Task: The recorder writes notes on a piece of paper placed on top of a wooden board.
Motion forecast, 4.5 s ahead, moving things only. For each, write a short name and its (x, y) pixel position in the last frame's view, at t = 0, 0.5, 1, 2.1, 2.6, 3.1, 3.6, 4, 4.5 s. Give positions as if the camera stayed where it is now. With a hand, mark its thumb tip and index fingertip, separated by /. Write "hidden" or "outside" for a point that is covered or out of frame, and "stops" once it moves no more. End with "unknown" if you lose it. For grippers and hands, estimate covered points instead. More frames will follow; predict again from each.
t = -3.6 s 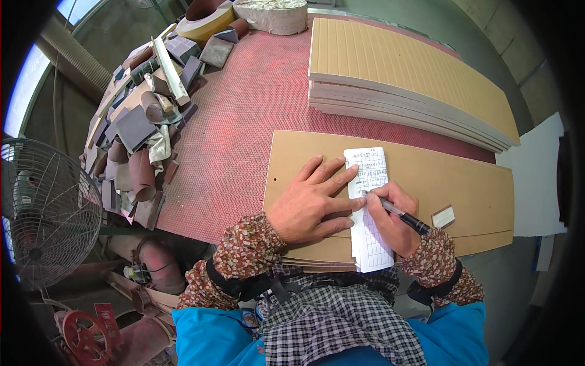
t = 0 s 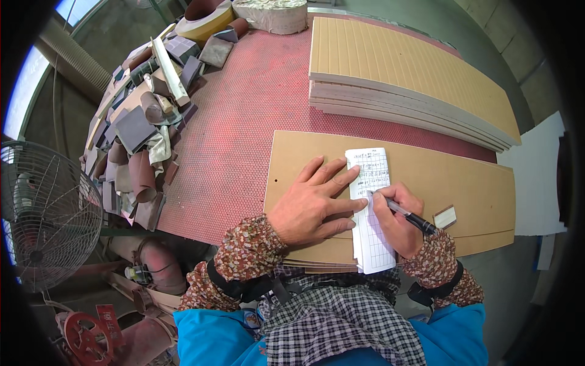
black and clear pen: hidden hidden (403, 211) (401, 213) (401, 214) (408, 207) (418, 197) (415, 198) (412, 198)

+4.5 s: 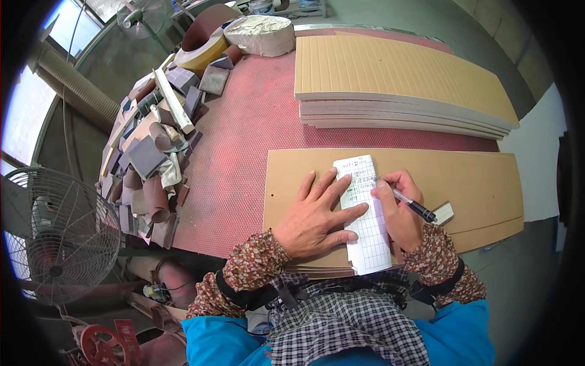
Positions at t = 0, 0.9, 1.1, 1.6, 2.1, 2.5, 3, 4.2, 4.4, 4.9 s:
right hand: (380, 183)/(381, 183) (385, 191)/(385, 191) (384, 192)/(384, 191) (383, 194)/(384, 193) stops

